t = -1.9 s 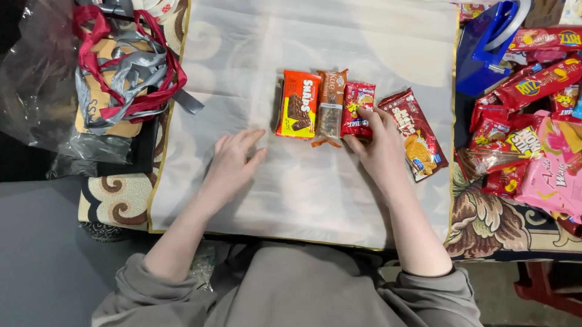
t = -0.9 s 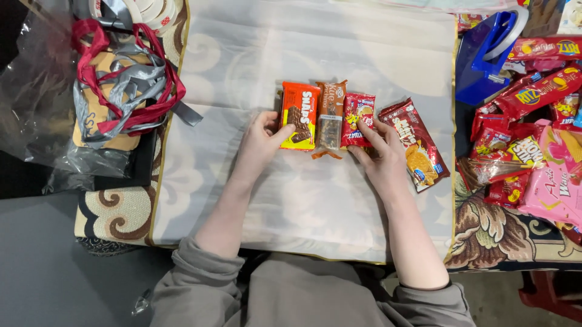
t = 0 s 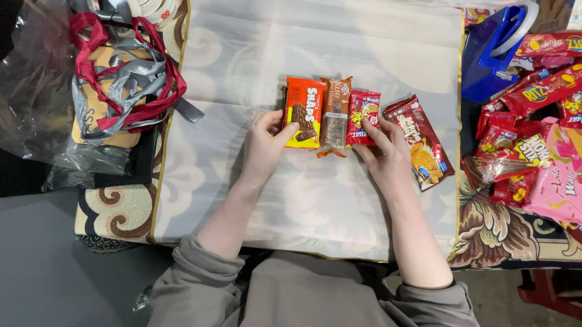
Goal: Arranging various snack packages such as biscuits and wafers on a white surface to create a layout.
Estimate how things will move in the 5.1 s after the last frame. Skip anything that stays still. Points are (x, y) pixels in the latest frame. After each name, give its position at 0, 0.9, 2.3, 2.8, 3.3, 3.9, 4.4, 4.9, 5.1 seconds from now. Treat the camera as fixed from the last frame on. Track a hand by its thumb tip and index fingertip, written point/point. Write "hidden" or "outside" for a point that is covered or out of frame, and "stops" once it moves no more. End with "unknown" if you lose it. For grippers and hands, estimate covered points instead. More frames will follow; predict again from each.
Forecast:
orange Snaps wafer packet: (304, 113) (253, 146) (197, 156) (195, 156) (191, 158) (279, 101) (297, 107) stops
brown and clear Kue cookie packet: (336, 116) (285, 146) (228, 152) (225, 151) (215, 153) stops
small red Biskuat packet: (364, 117) (313, 148) (264, 147) (263, 147) (262, 150) (283, 164) stops
maroon Marie Susu biscuit packet: (419, 143) (419, 143) (324, 115) (321, 112) (330, 112) stops
left hand: (297, 125)/(284, 114) (249, 161)/(234, 139) (202, 170)/(190, 155) (203, 171)/(190, 155) (201, 170)/(186, 157) (282, 113)/(269, 95) (303, 118)/(287, 106) (288, 111)/(286, 98) (289, 113)/(285, 103)
right hand: (354, 145)/(366, 119) (315, 171)/(316, 149) (336, 143)/(334, 91) (334, 135)/(334, 99) (276, 168)/(280, 153) (313, 151)/(311, 146) (312, 122)/(315, 112) stops

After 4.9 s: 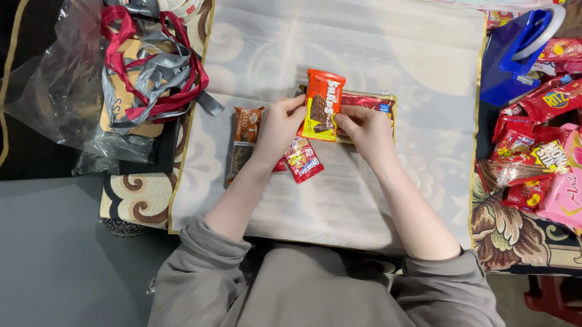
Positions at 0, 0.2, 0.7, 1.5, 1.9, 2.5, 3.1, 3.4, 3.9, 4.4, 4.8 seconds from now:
brown and clear Kue cookie packet: (243, 145) (243, 145) (244, 140) (245, 131) (346, 110) (352, 108) (351, 108) (357, 108) stops
small red Biskuat packet: (302, 158) (302, 158) (302, 158) (331, 179) stops
small red Biskuat packet: (279, 162) (279, 162) (279, 162) (279, 162) (279, 162) (279, 162) (279, 162) (279, 162) (279, 162) (274, 140) (284, 141)
left hand: (308, 106)/(306, 94) (308, 108)/(305, 99) (267, 102)/(271, 96) (256, 137)/(215, 102) (329, 111)/(331, 91) (314, 109)/(303, 87) (314, 108)/(301, 85) (291, 108)/(289, 92) (302, 118)/(304, 109) (273, 136)/(252, 120) (269, 134)/(259, 123)
right hand: (334, 119)/(335, 110) (334, 117)/(337, 108) (336, 135)/(341, 139) (334, 185)/(342, 164) (354, 147)/(361, 136) (356, 139)/(362, 120) (350, 128)/(355, 94) (408, 106)/(405, 92) (387, 135)/(391, 124) (402, 134)/(400, 126) (340, 175)/(340, 168)

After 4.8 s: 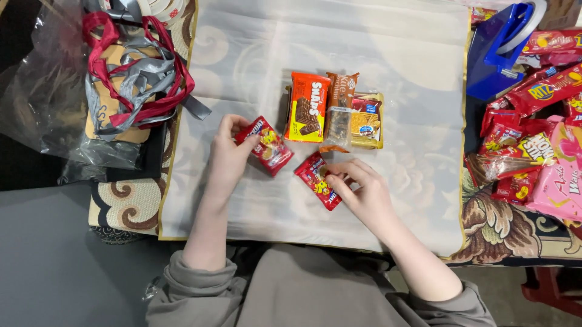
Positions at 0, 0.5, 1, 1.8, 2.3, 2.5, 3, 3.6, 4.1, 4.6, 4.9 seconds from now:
small red Biskuat packet: (321, 180) (321, 180) (321, 180) (322, 180) (383, 123) (374, 115) (370, 117) stops
small red Biskuat packet: (265, 145) (352, 141) (371, 112) (368, 115) (368, 115) hidden hidden hidden hidden hidden hidden
left hand: (257, 137)/(247, 126) (333, 137)/(326, 109) (296, 131)/(291, 113) (289, 125)/(285, 108) (289, 126)/(289, 111) (290, 125)/(290, 112) (289, 124)/(290, 111) (288, 124)/(289, 111) (288, 125)/(290, 112) (281, 128)/(283, 121) (282, 128)/(284, 122)
right hand: (329, 177)/(329, 169) (358, 160)/(364, 151) (380, 122)/(384, 118) (337, 183)/(343, 174) (389, 135)/(398, 129) (380, 123)/(390, 119) (372, 125)/(386, 99) (369, 123)/(374, 98) (343, 133)/(352, 87) (393, 134)/(387, 126) (385, 142)/(384, 131)

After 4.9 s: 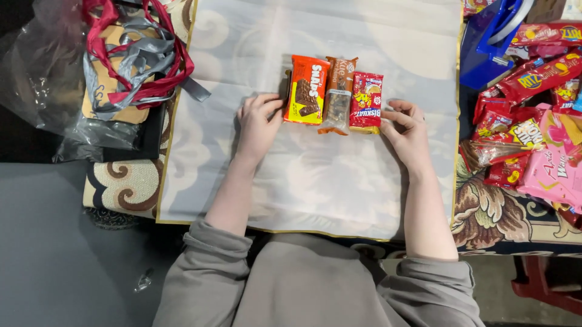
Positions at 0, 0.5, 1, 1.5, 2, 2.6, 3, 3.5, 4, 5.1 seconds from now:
strip of clear adhesive tape: hidden hidden hidden hidden (497, 99) (485, 135) (476, 140) (499, 131) (387, 54) (347, 25)
left hand: (281, 112)/(283, 105) (281, 114)/(284, 106) (281, 112)/(285, 104) (401, 131)/(415, 122) (474, 95)/(481, 95) (500, 57)/(493, 71) (502, 67)/(493, 75) (521, 47)/(517, 49) outside (277, 90)/(274, 84)
right hand: (382, 126)/(381, 114) (379, 127)/(380, 114) (478, 75)/(482, 66) (512, 35)/(517, 42) (523, 101)/(516, 111) (486, 192)/(486, 200) (465, 203)/(466, 211) (486, 209)/(485, 214) (475, 97)/(473, 100) outside

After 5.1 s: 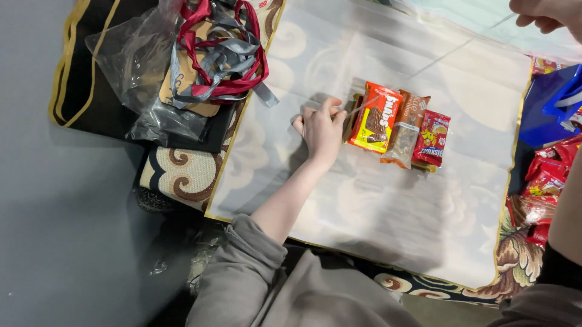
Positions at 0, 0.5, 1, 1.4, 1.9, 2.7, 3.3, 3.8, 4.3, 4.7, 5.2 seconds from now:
strip of clear adhesive tape: (427, 67) (426, 67) (437, 94) (436, 115) (435, 124) (416, 129) stops
left hand: (343, 113)/(342, 107) (346, 118)/(343, 106) (344, 119)/(344, 115) (343, 119)/(343, 115) (419, 146)/(427, 113) (411, 154)/(424, 115) (430, 152)/(441, 122) (422, 154)/(432, 124) stops
right hand: (516, 2)/outside (509, 20)/(501, 10) (528, 77)/(530, 69) (525, 121)/(520, 116) (500, 138)/(496, 137) (451, 149)/(450, 144) (441, 151)/(438, 148) (444, 150)/(443, 147) (452, 150)/(449, 147) (449, 163)/(436, 153) (450, 164)/(434, 152)

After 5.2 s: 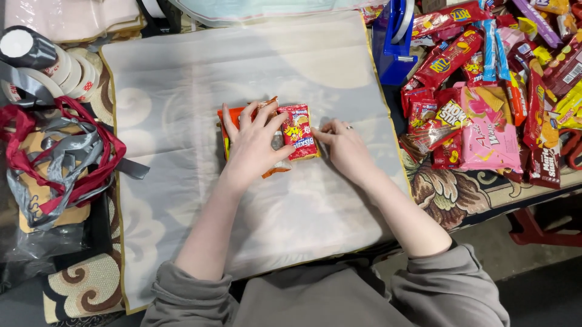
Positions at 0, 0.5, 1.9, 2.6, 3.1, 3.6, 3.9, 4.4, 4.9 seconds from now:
left hand: (291, 148)/(285, 118) (219, 118)/(226, 103) (218, 148)/(220, 136) (222, 153)/(218, 133) (224, 152)/(225, 142) (221, 161)/(229, 154) (223, 156)/(231, 147) (235, 154)/(225, 147) (235, 154)/(218, 139)
right hand: (328, 140)/(311, 136) (321, 151)/(317, 136) (322, 142)/(292, 119) (324, 154)/(312, 125) (321, 155)/(314, 131) (324, 144)/(317, 139) (322, 146)/(320, 136) (329, 142)/(317, 132) (295, 152)/(279, 138)

